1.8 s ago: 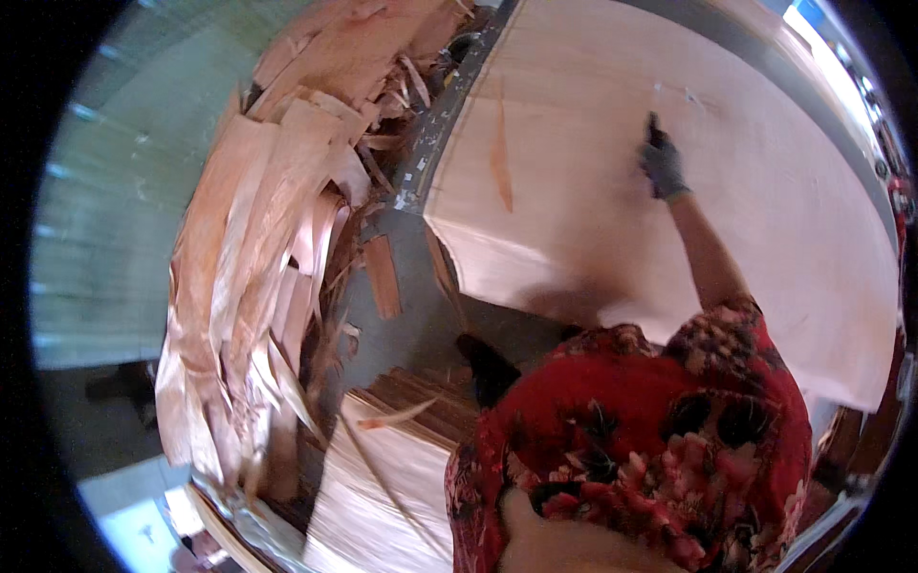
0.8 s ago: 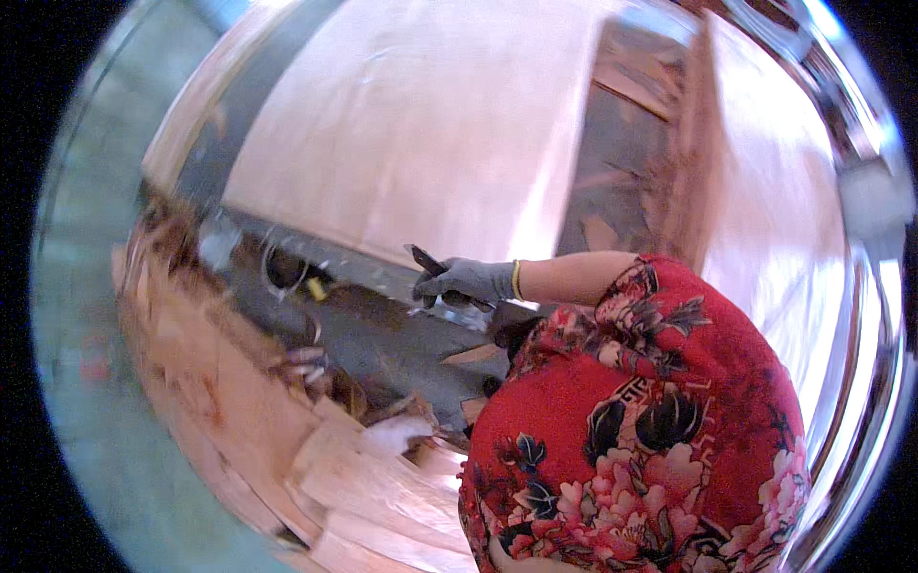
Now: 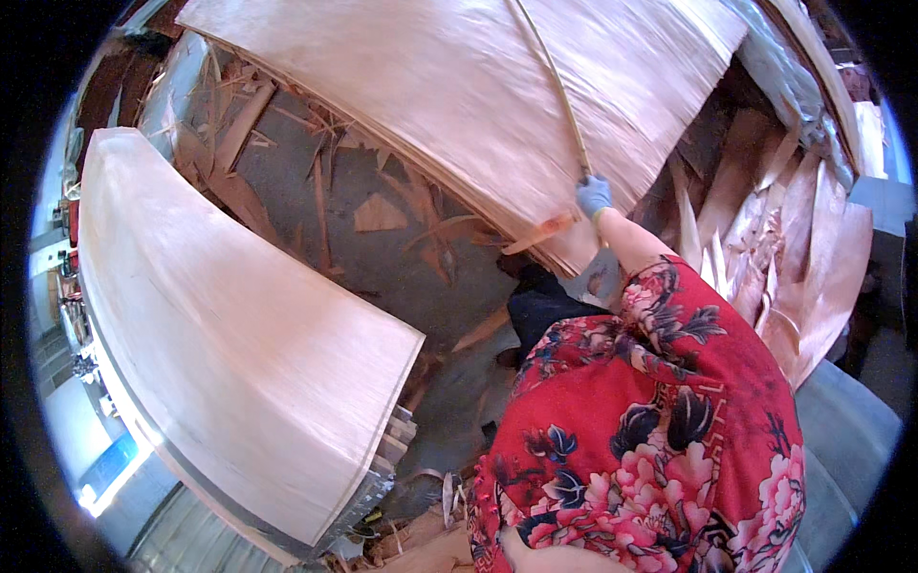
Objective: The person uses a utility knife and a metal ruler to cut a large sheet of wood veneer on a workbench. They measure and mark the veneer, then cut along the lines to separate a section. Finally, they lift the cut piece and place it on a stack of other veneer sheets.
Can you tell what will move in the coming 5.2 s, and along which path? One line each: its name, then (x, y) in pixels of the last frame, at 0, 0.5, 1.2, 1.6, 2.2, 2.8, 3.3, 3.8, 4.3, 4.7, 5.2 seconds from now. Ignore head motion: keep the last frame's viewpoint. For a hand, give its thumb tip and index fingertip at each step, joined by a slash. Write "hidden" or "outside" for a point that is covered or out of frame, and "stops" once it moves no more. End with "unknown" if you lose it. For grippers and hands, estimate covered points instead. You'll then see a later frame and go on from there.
black utility knife: (585, 176) (566, 208) (415, 339) (317, 404) (378, 481) hidden hidden (416, 493) (359, 479) (357, 508) (311, 507)
long thin bamboo stick: (555, 79) (517, 35) (208, 414) (193, 478) (177, 444) (193, 444) (199, 447) (199, 460) (291, 570) outside outside
large wood veneer sheet: (237, 337) (237, 337) (237, 337) (237, 337) (237, 337) (239, 399) (247, 407) (217, 411) (212, 339) (229, 292) (211, 305)
left hand: (422, 454)/(418, 450) (392, 446)/(391, 442) (448, 478)/(448, 475) (374, 527)/(369, 525) (307, 531)/(303, 544) (298, 537)/(296, 551) (300, 544)/(305, 552) (293, 543)/(293, 544) (253, 472)/(240, 462) (290, 458)/(277, 436) (256, 521)/(247, 507)
right hand: (574, 183)/(577, 183) (558, 210)/(558, 193) (396, 365)/(382, 335) (325, 421)/(318, 407) (386, 487)/(391, 479) (402, 498)/(408, 485) (412, 499)/(418, 488) (404, 493)/(404, 480) (365, 492)/(361, 484) (356, 515)/(359, 512) (313, 515)/(306, 499)

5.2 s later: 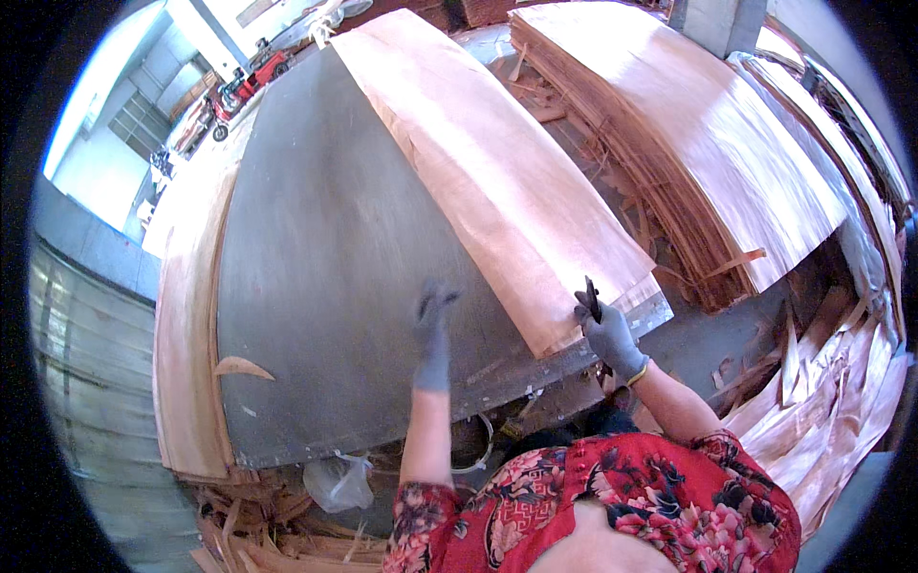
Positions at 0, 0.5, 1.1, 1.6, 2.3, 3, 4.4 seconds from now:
black utility knife: (592, 301) (688, 261) (797, 203) (812, 178) (829, 197) (836, 195) (850, 205)
long thin bamboo stick: (605, 375) (701, 361) (807, 263) (821, 220) hidden hidden hidden
large wood veneer sheet: (488, 179) (519, 141) (637, 121) (673, 117) (718, 128) (733, 138) (722, 157)
left hand: (446, 292)/(441, 279) (468, 336)/(456, 325) (635, 292)/(653, 308) (626, 209)/(626, 205) (746, 197)/(736, 196) (764, 223)/(754, 223) (755, 281)/(745, 281)
right hand: (585, 312)/(587, 296) (671, 257)/(669, 271) (790, 199)/(797, 210) (805, 172)/(807, 179) (826, 195)/(823, 196) (835, 196)/(834, 193) (850, 207)/(848, 200)

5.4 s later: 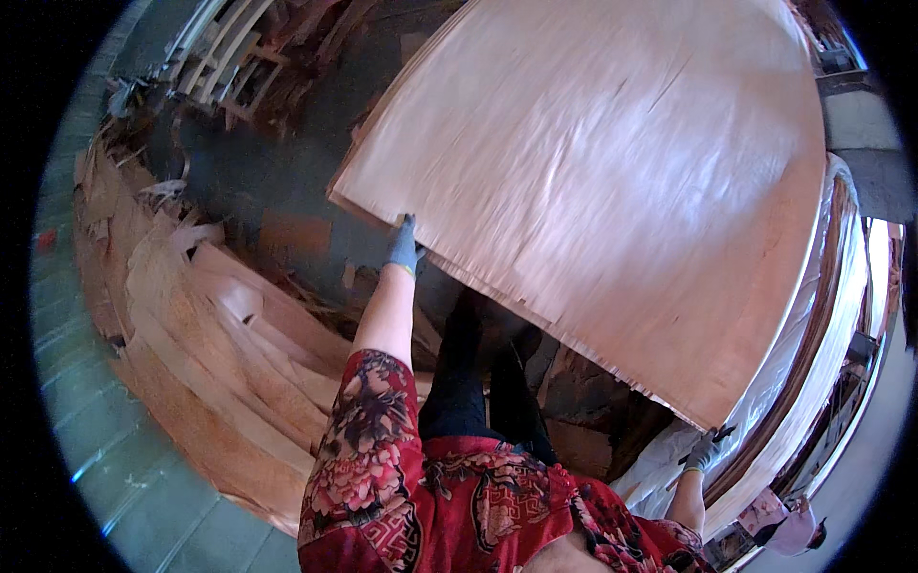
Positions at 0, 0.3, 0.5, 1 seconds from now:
black utility knife: (720, 434) (712, 438) (706, 442) (696, 438)
large wood veneer sheet: (610, 179) (601, 198) (598, 233) (585, 254)
left hand: (412, 214)/(411, 219) (398, 212)/(405, 217) (410, 209)/(409, 212) (405, 236)/(408, 239)
right hand: (714, 427)/(730, 423) (703, 430)/(718, 429) (702, 433)/(711, 432) (690, 428)/(698, 424)

